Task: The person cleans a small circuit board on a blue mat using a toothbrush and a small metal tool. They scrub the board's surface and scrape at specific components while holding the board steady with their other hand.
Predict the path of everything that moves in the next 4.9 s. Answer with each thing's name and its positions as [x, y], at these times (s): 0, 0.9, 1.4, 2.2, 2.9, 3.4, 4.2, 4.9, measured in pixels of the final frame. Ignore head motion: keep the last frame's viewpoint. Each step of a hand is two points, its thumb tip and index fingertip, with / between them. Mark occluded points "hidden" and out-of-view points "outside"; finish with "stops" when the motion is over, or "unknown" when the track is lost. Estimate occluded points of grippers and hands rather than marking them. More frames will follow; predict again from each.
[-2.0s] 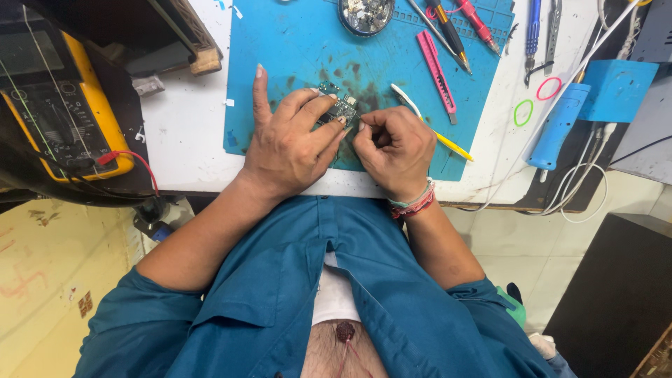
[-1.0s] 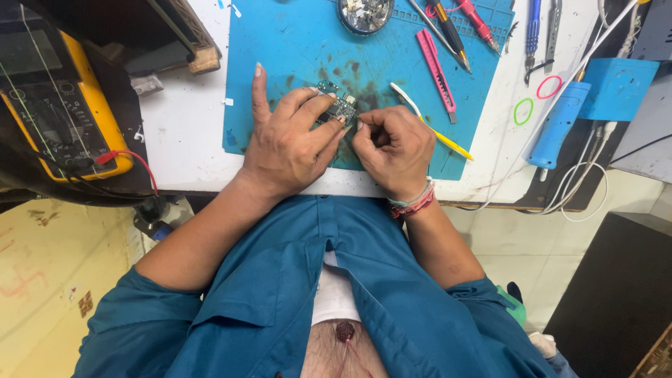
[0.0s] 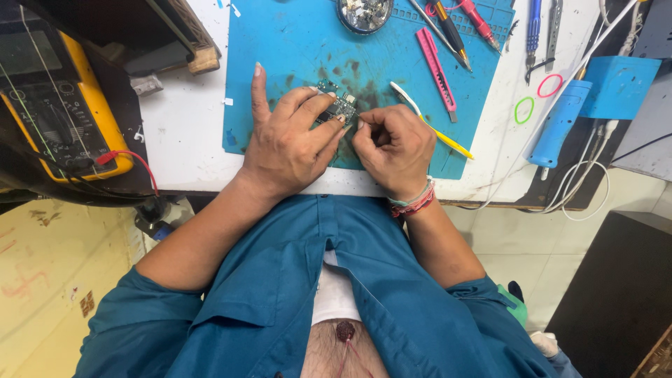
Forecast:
left hand: [343, 131]/[339, 119] [339, 132]/[340, 120] [339, 132]/[340, 119] [341, 132]/[339, 121] [343, 131]/[338, 121] [339, 131]/[339, 120] [328, 131]/[340, 112] [332, 133]/[323, 83]

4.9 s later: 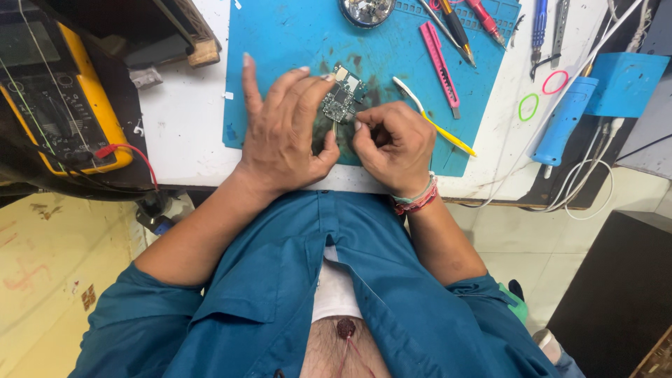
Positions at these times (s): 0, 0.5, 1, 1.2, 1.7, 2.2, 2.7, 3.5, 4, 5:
small metal scraper blade: [355, 119] [352, 121] [351, 120] [353, 118] [353, 118] [354, 119] [352, 120] [354, 120] [353, 121] [372, 108]
left hand: [333, 130]/[324, 78] [337, 127]/[334, 104] [336, 128]/[335, 107] [338, 127]/[333, 109] [338, 127]/[333, 109] [337, 126]/[333, 109] [337, 127]/[333, 109] [337, 126]/[332, 110] [336, 128]/[333, 110] [338, 138]/[340, 77]
right hand: [362, 121]/[364, 118] [359, 125]/[360, 121] [357, 125]/[360, 121] [359, 124]/[361, 120] [359, 123]/[360, 118] [359, 124]/[362, 120] [359, 126]/[360, 119] [359, 126]/[361, 120] [359, 126]/[362, 122] [378, 113]/[381, 110]

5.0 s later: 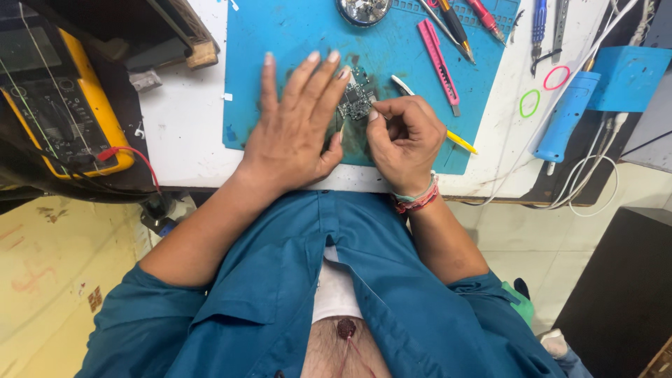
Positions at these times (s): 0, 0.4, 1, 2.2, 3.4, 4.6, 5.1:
small green circuit board: [354, 94] [356, 99] [343, 113] stops
left hand: [337, 136]/[338, 74] [342, 137]/[349, 80] [354, 133]/[332, 76] [351, 133]/[336, 108] stops
right hand: [377, 110]/[380, 107] [384, 105]/[387, 104] [381, 106]/[384, 103] [367, 105]/[370, 100] stops

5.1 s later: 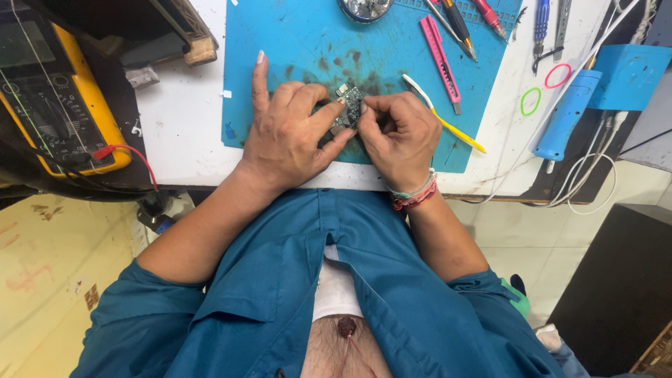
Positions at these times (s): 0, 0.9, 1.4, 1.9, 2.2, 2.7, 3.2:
small metal scraper blade: [362, 101] [382, 79] stops
left hand: [350, 132]/[335, 107] [339, 137]/[336, 92] [339, 138]/[337, 90] [341, 136]/[341, 88] stops
right hand: [367, 106]/[369, 101] [412, 116]/[419, 101] [438, 50]/[443, 36] [356, 31]/outside [364, 44]/[382, 1] [491, 24]/outside [492, 47]/[508, 22]

